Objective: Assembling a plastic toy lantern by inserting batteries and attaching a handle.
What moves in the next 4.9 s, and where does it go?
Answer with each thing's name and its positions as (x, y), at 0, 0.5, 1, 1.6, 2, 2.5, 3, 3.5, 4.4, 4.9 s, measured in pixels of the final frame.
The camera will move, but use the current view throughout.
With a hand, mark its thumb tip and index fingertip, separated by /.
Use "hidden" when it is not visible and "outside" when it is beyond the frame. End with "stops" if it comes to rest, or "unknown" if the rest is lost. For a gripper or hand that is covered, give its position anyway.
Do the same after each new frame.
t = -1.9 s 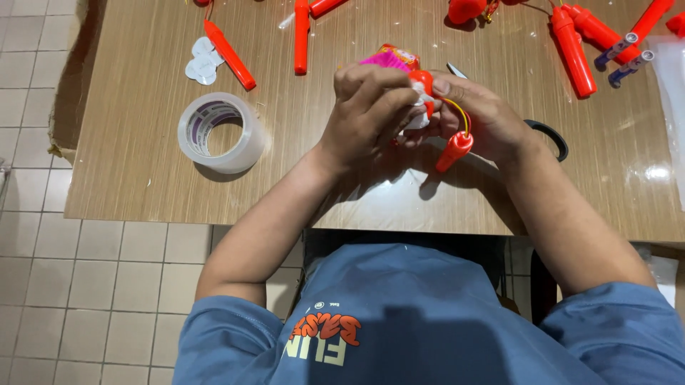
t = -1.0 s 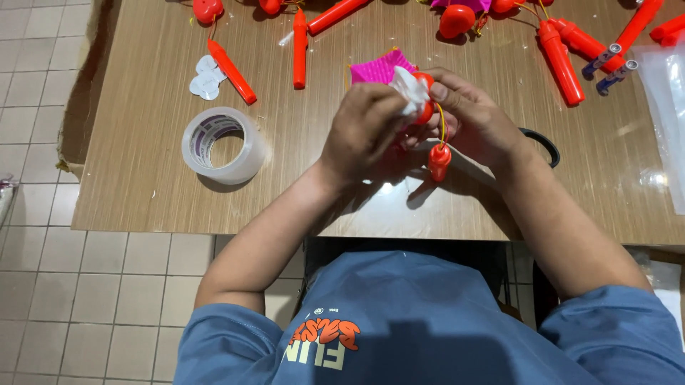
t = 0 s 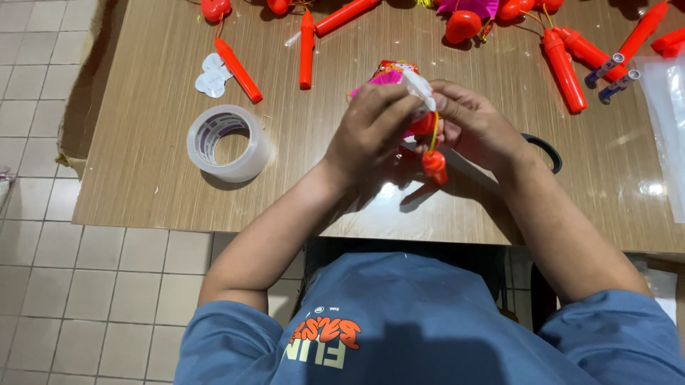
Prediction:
toy lantern with pink roof, red heart and red handle: (394, 81) (398, 78) (396, 72) (395, 60) (396, 64) (392, 66) (371, 76) (372, 75) (372, 77) (379, 93)
crumpled white tissue: (418, 89) (424, 95) (420, 89) (413, 88) (417, 98) (413, 90) (415, 92) (404, 85) (416, 92) (412, 86)
left hand: (428, 132)/(418, 99) (419, 130)/(425, 106) (410, 110)/(416, 96) (412, 114)/(411, 97) (418, 122)/(418, 103) (411, 116)/(412, 103) (413, 110)/(413, 97) (405, 103)/(403, 92) (414, 112)/(415, 101) (408, 103)/(408, 92)
right hand: (431, 99)/(412, 91) (436, 90)/(421, 85) (423, 111)/(416, 86) (431, 105)/(415, 76) (434, 106)/(416, 69) (423, 130)/(407, 91) (411, 137)/(422, 73) (402, 136)/(423, 65) (404, 130)/(421, 64) (401, 139)/(418, 66)

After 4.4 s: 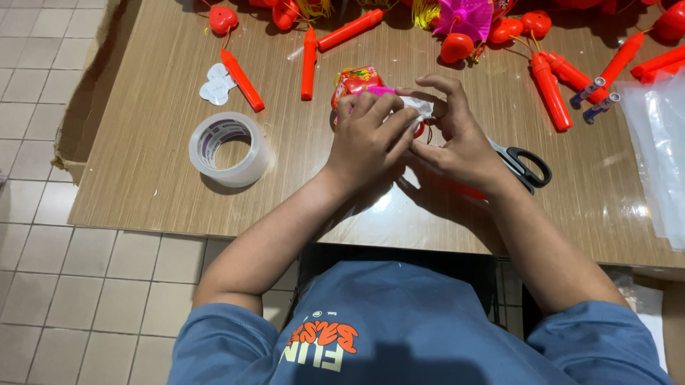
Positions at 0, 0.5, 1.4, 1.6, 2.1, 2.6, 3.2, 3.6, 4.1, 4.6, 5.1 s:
toy lantern with pink roof, red heart and red handle: (375, 91) (380, 105) (391, 81) (392, 81) (395, 103) (399, 117) (404, 122) (405, 120) (407, 127) stops
crumpled white tissue: (415, 106) (411, 100) (407, 95) (406, 93) (403, 89) (351, 73) (396, 98) (399, 93) (397, 96) (385, 95) (396, 104)
left hand: (413, 125)/(414, 115) (408, 116)/(408, 106) (405, 117)/(410, 108) (401, 112)/(406, 101) (399, 109)/(403, 97) (346, 72)/(345, 63) (392, 105)/(392, 94) (388, 113)/(392, 108) (394, 109)/(397, 101) (387, 98)/(383, 90) (400, 116)/(394, 102)
right hand: (404, 142)/(421, 80) (401, 149)/(418, 82) (411, 131)/(438, 78) (414, 130)/(435, 80) (416, 125)/(432, 82) (417, 142)/(431, 96) (411, 121)/(416, 107) (419, 113)/(412, 93) (416, 114)/(406, 103) stops

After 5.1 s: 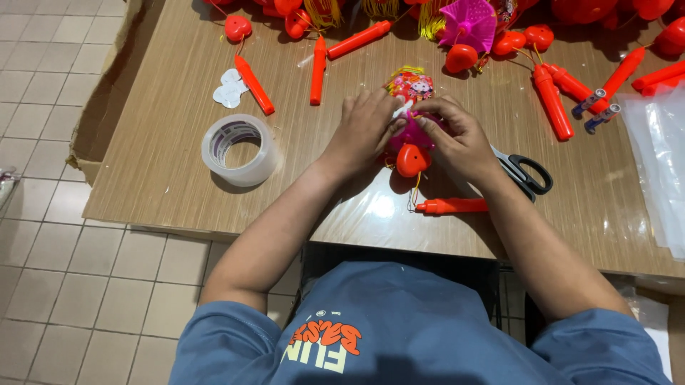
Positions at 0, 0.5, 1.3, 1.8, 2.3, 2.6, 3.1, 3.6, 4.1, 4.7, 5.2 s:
toy lantern with pink roof, red heart and red handle: (411, 132) (405, 114) (407, 110) (412, 133) (410, 126) (404, 122) (407, 107) (413, 129) (412, 123) (409, 111) (421, 101)
crumpled white tissue: (401, 109) (380, 104) (285, 56) (406, 106) (396, 107) (386, 103) (368, 85) (397, 113) (387, 114) (374, 97) (258, 51)
left hand: (405, 121)/(400, 107) (388, 97)/(384, 99) (276, 53)/(280, 49) (403, 124)/(402, 103) (399, 118)/(394, 96) (383, 109)/(389, 96) (368, 88)/(371, 81) (401, 114)/(393, 86) (385, 114)/(390, 95) (374, 96)/(377, 79) (242, 34)/(170, 30)
right hand: (418, 120)/(408, 106) (417, 120)/(417, 110) (421, 123)/(428, 109) (415, 132)/(419, 95) (419, 123)/(421, 94) (419, 123)/(427, 94) (415, 117)/(416, 110) (417, 126)/(411, 114) (420, 117)/(413, 107) (423, 114)/(430, 112) (445, 96)/(452, 100)

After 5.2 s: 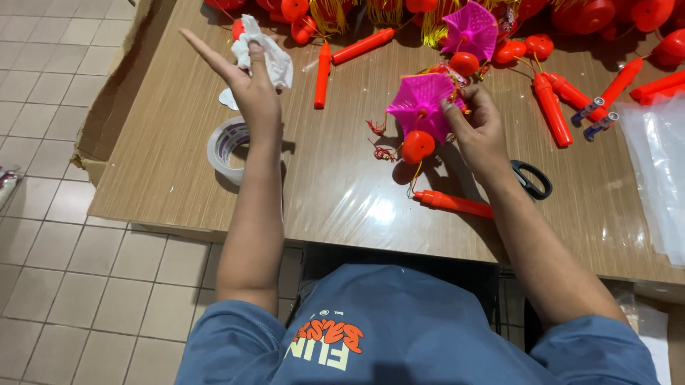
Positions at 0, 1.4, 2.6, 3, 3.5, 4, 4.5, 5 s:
toy lantern with pink roof, red heart and red handle: (423, 107) (411, 122) (418, 144) (421, 137) (426, 129) (422, 139) (418, 139) (421, 147)
crumpled white tissue: (265, 56) (386, 112) (399, 130) (397, 125) (399, 133) (363, 95) (398, 109) (420, 114)
left hand: (251, 40)/(182, 35) (385, 119)/(400, 100) (400, 133)/(400, 115) (394, 126)/(395, 111) (399, 129)/(389, 125) (365, 86)/(360, 78) (411, 143)/(411, 106) (415, 134)/(414, 128)
right hand: (446, 102)/(453, 106) (413, 129)/(422, 114) (412, 140)/(409, 126) (419, 132)/(417, 119) (427, 129)/(430, 119) (430, 137)/(433, 114) (418, 138)/(425, 115) (430, 121)/(432, 106)

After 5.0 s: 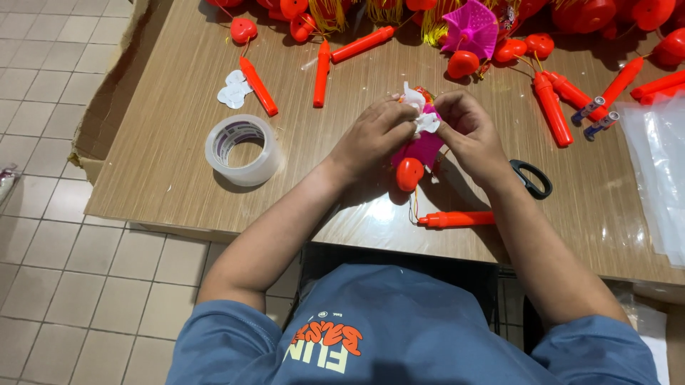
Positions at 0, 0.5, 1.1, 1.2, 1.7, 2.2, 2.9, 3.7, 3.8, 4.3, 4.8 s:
toy lantern with pink roof, red heart and red handle: (421, 145) (415, 147) (406, 126) (407, 121) (412, 141) (406, 124) (408, 123) (412, 139) (410, 139) (402, 125) (412, 138)
crumpled white tissue: (420, 112) (407, 121) (385, 99) (376, 85) (415, 120) (391, 97) (393, 104) (412, 117) (412, 117) (386, 95) (409, 115)
left hand: (414, 133)/(414, 127) (406, 137)/(411, 117) (388, 109)/(387, 94) (378, 97)/(374, 84) (402, 133)/(412, 113) (389, 111)/(391, 88) (387, 121)/(397, 99) (406, 129)/(415, 96) (403, 124)/(405, 107) (378, 114)/(387, 100) (403, 127)/(413, 97)
right hand: (429, 120)/(431, 105) (423, 127)/(425, 111) (413, 130)/(421, 118) (417, 124)/(424, 112) (423, 133)/(419, 115) (415, 129)/(419, 110) (418, 127)/(424, 107) (415, 130)/(413, 123) (414, 132)/(411, 123) (410, 130)/(412, 119) (418, 126)/(413, 120)

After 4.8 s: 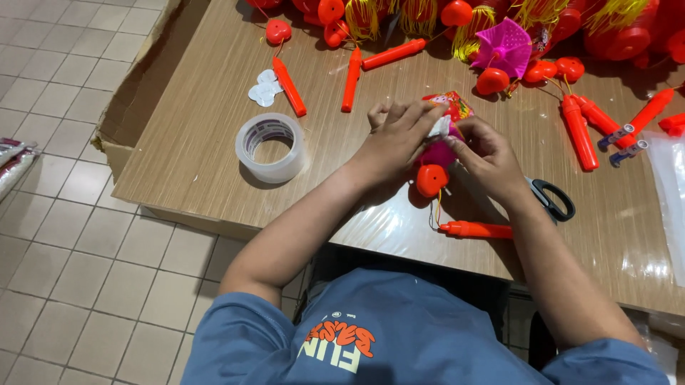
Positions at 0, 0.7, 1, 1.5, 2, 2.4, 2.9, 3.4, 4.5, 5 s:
toy lantern with pink roof, red heart and red handle: (441, 150) (434, 136) (437, 155) (432, 150) (431, 151) (431, 153) (431, 142) (430, 156) (434, 142) (433, 145)
crumpled white tissue: (439, 127) (418, 107) (447, 128) (438, 119) (437, 123) (433, 132) (422, 109) (439, 136) (416, 112) (419, 115)
left hand: (432, 139)/(445, 110) (405, 127)/(418, 105) (428, 145)/(452, 106) (421, 134)/(430, 124) (419, 136)/(432, 128) (414, 147)/(432, 124) (412, 131)/(422, 111) (417, 151)/(434, 128) (407, 132)/(413, 124) (408, 132)/(418, 126)
right hand: (448, 138)/(443, 132) (446, 141)/(447, 129) (446, 141)/(445, 127) (442, 147)/(438, 133) (440, 147)/(445, 130) (436, 150)/(439, 140) (433, 152)/(439, 141) (440, 151)/(442, 145) stops

